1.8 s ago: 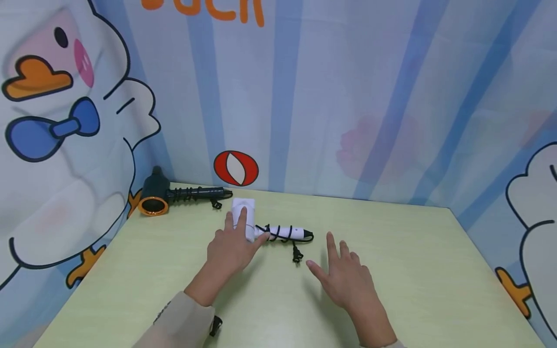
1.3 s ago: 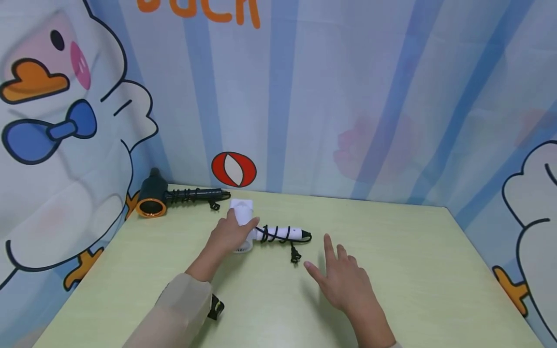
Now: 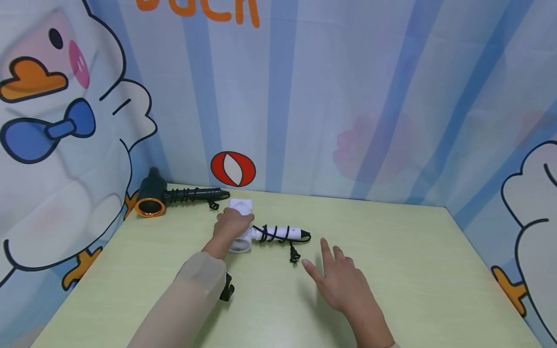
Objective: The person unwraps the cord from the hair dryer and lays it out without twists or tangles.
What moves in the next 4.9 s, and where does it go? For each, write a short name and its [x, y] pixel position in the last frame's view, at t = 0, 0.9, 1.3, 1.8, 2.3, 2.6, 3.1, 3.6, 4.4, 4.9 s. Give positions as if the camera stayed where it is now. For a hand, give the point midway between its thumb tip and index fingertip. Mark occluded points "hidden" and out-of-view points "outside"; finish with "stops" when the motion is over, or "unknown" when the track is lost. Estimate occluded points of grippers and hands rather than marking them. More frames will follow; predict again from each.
white hair dryer with black cord: [257, 233] [257, 232] [256, 232] [256, 231] [256, 232] [256, 232] [255, 231] [253, 232] [261, 245] [260, 247]
right hand: [312, 244] [297, 239] [289, 244] [290, 248] [291, 247] [293, 246] [300, 252] [313, 244] [324, 235] [317, 236]

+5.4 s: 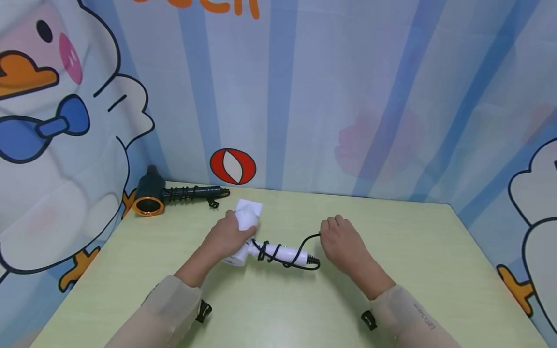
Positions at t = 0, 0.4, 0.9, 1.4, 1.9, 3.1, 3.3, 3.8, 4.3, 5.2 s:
white hair dryer with black cord: [259, 247] [261, 247] [262, 246] [258, 241] [257, 240] [258, 234] [259, 232] [259, 234] [260, 232] [262, 237]
left hand: [247, 221] [249, 221] [249, 220] [245, 215] [245, 206] [253, 202] stops
right hand: [326, 231] [327, 231] [327, 229] [323, 232] [320, 240] [315, 255] [318, 256] [326, 252] [329, 249] [338, 235]

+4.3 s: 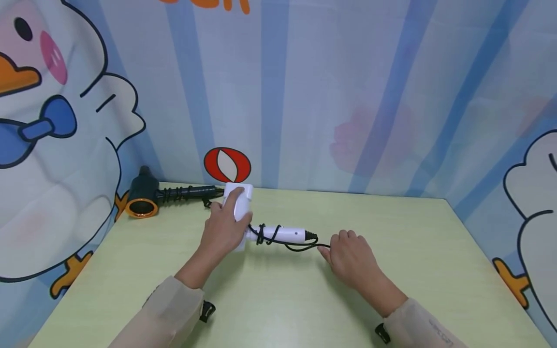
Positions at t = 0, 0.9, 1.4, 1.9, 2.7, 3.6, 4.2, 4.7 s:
right hand: [326, 247] [335, 233] [336, 223] [335, 218] [334, 228] [330, 244] [330, 247] [334, 242]

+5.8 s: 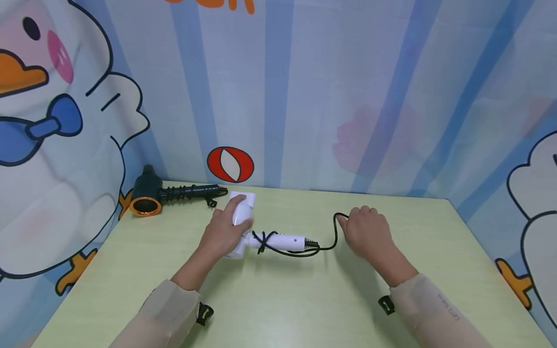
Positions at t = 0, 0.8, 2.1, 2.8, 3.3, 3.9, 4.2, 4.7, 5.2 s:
right hand: [343, 221] [346, 210] [341, 218] [342, 233] [341, 236] [344, 239] [349, 239] [359, 241] [373, 250]

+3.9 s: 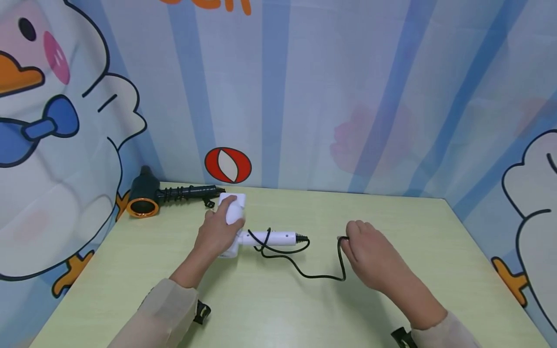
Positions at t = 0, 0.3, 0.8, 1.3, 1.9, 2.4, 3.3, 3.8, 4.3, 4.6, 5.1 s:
right hand: [341, 238] [347, 238] [356, 241] [371, 250] [381, 246] [386, 249] [382, 249] [353, 225] [331, 229] [311, 240] [310, 254]

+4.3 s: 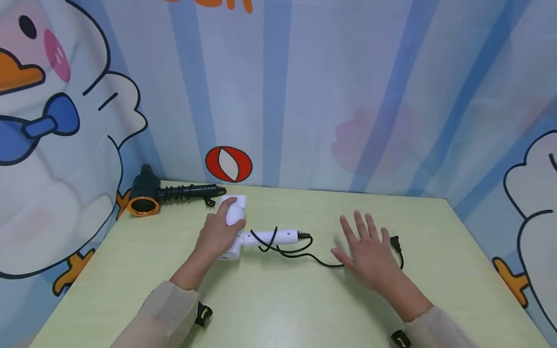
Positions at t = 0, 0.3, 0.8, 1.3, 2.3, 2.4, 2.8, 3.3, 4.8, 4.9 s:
right hand: [332, 229] [312, 240] [310, 253] [313, 249] [312, 242] [313, 240] [317, 230] [319, 223] [320, 244] [320, 246]

